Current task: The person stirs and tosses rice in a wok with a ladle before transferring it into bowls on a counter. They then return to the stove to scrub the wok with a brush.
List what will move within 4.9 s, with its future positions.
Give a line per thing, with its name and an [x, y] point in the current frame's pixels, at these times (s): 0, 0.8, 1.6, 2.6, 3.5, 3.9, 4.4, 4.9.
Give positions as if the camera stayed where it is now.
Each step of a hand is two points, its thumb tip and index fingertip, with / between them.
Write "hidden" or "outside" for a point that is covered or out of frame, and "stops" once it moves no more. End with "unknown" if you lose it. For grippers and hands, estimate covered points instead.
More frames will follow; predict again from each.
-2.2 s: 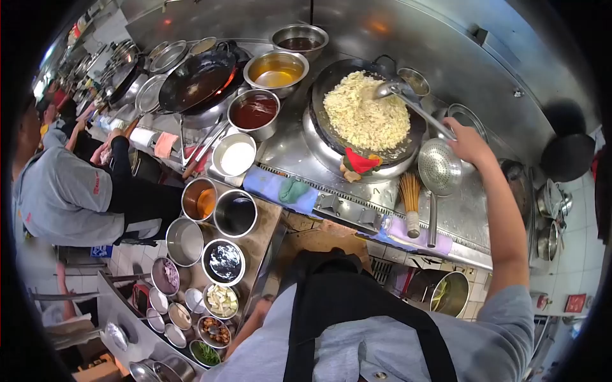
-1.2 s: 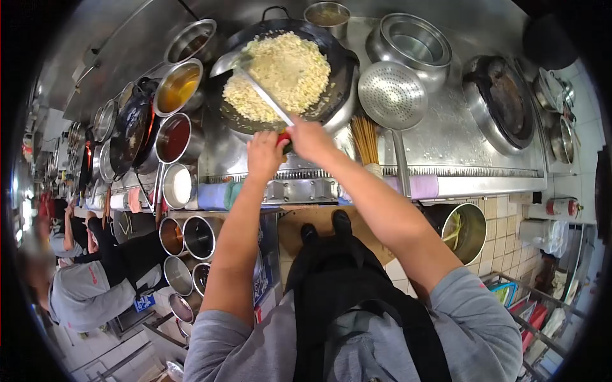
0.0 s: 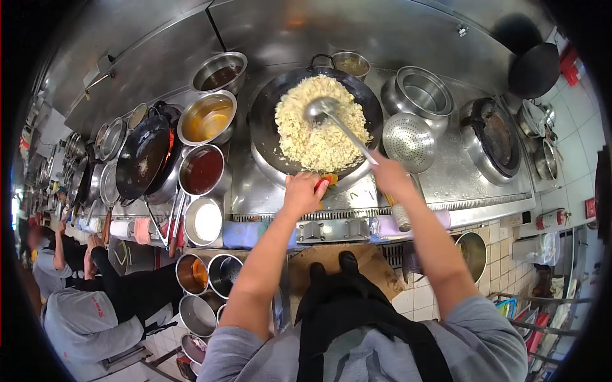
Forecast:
long metal ladle with wooden handle: [350, 136] [349, 188] [341, 165] [360, 138] [351, 186] [359, 199] [340, 151] [355, 148]
large black two-handled wok: [317, 122] [311, 140] [311, 147] [312, 125] [313, 142] [308, 139] [314, 154] [312, 125]
red and yellow handle cloth: [326, 181] [343, 201] [340, 219] [323, 182] [344, 199] [339, 196] [343, 222] [336, 180]
left hand: [326, 184]/[318, 184] [349, 201]/[337, 203] [344, 223]/[334, 224] [328, 184]/[314, 188] [352, 199]/[339, 201] [345, 199]/[334, 202] [347, 224]/[338, 221] [337, 185]/[327, 179]
right hand: [372, 170]/[371, 156] [403, 229]/[388, 203] [379, 217]/[369, 191] [391, 173]/[392, 168] [407, 227]/[390, 199] [411, 247]/[398, 218] [375, 205]/[365, 179] [371, 122]/[379, 131]

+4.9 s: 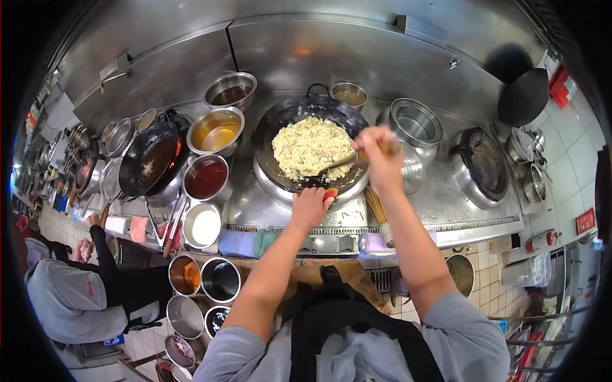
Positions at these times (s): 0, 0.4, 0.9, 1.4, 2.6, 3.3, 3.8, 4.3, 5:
long metal ladle with wooden handle: [348, 159] [349, 89] [344, 105] [320, 137] [334, 94] [337, 172] [339, 172] [349, 133] [343, 133]
right hand: [362, 137]/[368, 145] [358, 15]/[358, 27] [342, 43]/[351, 56] [321, 102]/[333, 116] [324, 24]/[325, 32] [351, 208]/[353, 197] [346, 192]/[344, 193] [360, 160]/[355, 159] [356, 163]/[350, 162]

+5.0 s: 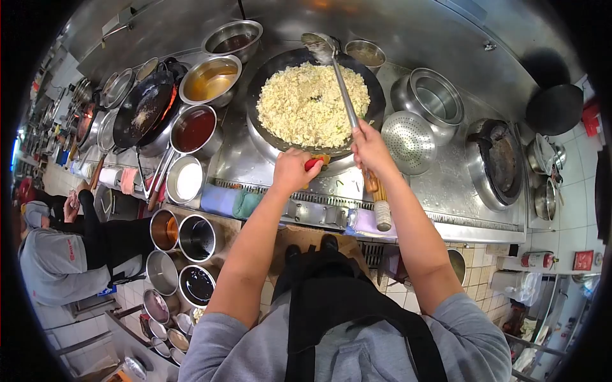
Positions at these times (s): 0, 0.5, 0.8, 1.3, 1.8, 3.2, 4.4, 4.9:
long metal ladle with wooden handle: [343, 92] [329, 155] [354, 126] [340, 125] [348, 189] [354, 188] [338, 147] [340, 167]
large black two-handled wok: [316, 101] [312, 104] [313, 101] [309, 101] [301, 112] [301, 106] [312, 98] [304, 113]
red and yellow handle cloth: [316, 162] [314, 164] [316, 163] [317, 161] [321, 175] [312, 162] [316, 160] [326, 177]
left hand: [320, 163]/[307, 165] [319, 166]/[307, 166] [319, 166]/[307, 167] [317, 164]/[305, 167] [324, 176]/[311, 177] [312, 166]/[304, 164] [318, 164]/[307, 163] [330, 186]/[318, 186]
right hand: [354, 129]/[348, 127] [368, 200]/[363, 180] [377, 167]/[377, 149] [353, 163]/[357, 149] [405, 281]/[404, 239] [392, 249]/[390, 223] [369, 210]/[373, 182] [379, 216]/[370, 187]

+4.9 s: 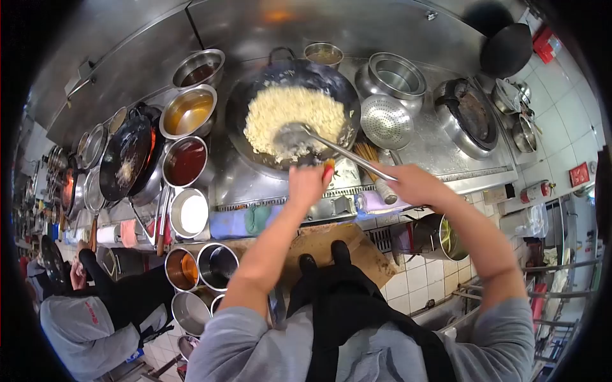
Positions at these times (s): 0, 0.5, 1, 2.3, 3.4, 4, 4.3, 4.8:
long metal ladle with wooden handle: [341, 151] [369, 180] [339, 137] [308, 138] [356, 142] [325, 144] [308, 127] [375, 178]
large black two-handled wok: [293, 116] [293, 138] [292, 113] [292, 108] [301, 103] [295, 103] [291, 104] [290, 137]
red and yellow handle cloth: [328, 168] [331, 179] [319, 166] [301, 161] [314, 156] [312, 156] [312, 156] [330, 177]
left hand: [334, 174]/[323, 178] [337, 180]/[319, 186] [322, 173]/[314, 172] [292, 250]/[289, 250] [317, 159]/[307, 158] [314, 159]/[302, 163] [314, 159]/[303, 165] [334, 177]/[317, 183]
right hand: [389, 183]/[373, 161] [442, 215]/[419, 193] [379, 182]/[367, 151] [325, 165]/[326, 150] [406, 164]/[397, 148] [361, 174]/[358, 160] [327, 158]/[329, 150] [454, 233]/[429, 197]

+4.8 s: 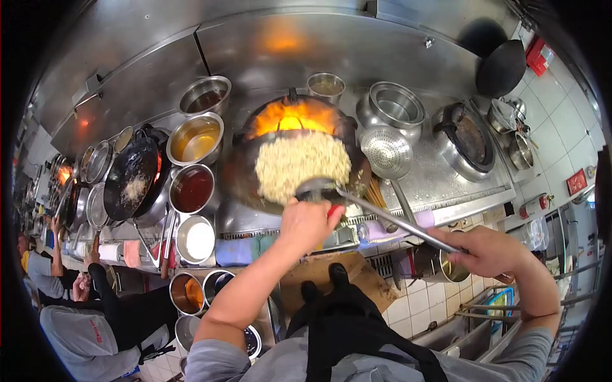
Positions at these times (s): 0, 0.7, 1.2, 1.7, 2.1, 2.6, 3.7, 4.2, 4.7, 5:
long metal ladle with wooden handle: [379, 213] [366, 217] [335, 190] [325, 159] [349, 146] [346, 177] [333, 167] [339, 160] [333, 122] [330, 106]
large black two-handled wok: [298, 172] [300, 170] [299, 146] [298, 137] [298, 139] [300, 136] [300, 151] [298, 140] stops
red and yellow handle cloth: [336, 211] [335, 218] [324, 197] [316, 191] [316, 190] [320, 187] [333, 209] [324, 189] [311, 195] [311, 195]
left hand: [340, 211]/[324, 217] [340, 220]/[325, 225] [326, 201]/[316, 203] [322, 193]/[308, 198] [321, 191]/[309, 193] [323, 191]/[313, 196] [336, 215]/[326, 219] [327, 198]/[319, 190] unknown
right hand: [452, 260]/[428, 229] [426, 247]/[405, 220] [373, 237]/[365, 210] [346, 194]/[346, 184] [373, 171]/[373, 163] [386, 226]/[379, 200] [380, 209]/[361, 186] [386, 153]/[379, 145] unknown

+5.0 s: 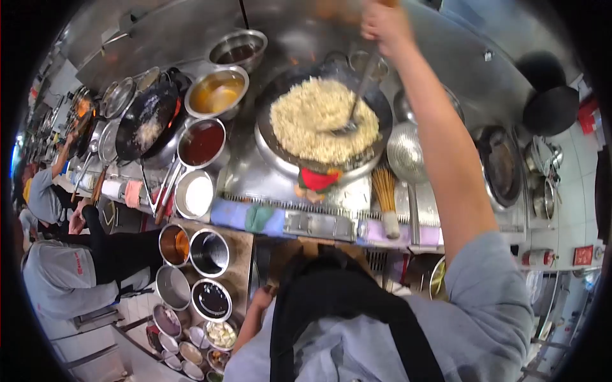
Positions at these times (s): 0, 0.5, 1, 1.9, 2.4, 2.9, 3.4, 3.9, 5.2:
long metal ladle with wooden handle: [361, 93] [326, 107] [345, 111] [341, 156] [333, 155] [345, 159] [345, 149] [339, 111] [342, 165]
red and yellow handle cloth: [318, 179] [333, 174] [330, 178] stops
left hand: [273, 287]/[272, 289] [336, 175]/[326, 172] [330, 183]/[319, 179] [332, 181]/[321, 182] [332, 180]/[321, 181] [330, 178]/[319, 181] [328, 175]/[318, 182] [330, 177]/[318, 179] [332, 181]/[318, 181]
right hand: [370, 5]/[379, 19] [327, 39]/[338, 50] [356, 92]/[360, 99] [364, 216]/[369, 188] [370, 216]/[361, 195] [379, 196]/[369, 189] [381, 193]/[370, 182] [360, 53]/[360, 61] [368, 226]/[352, 218]

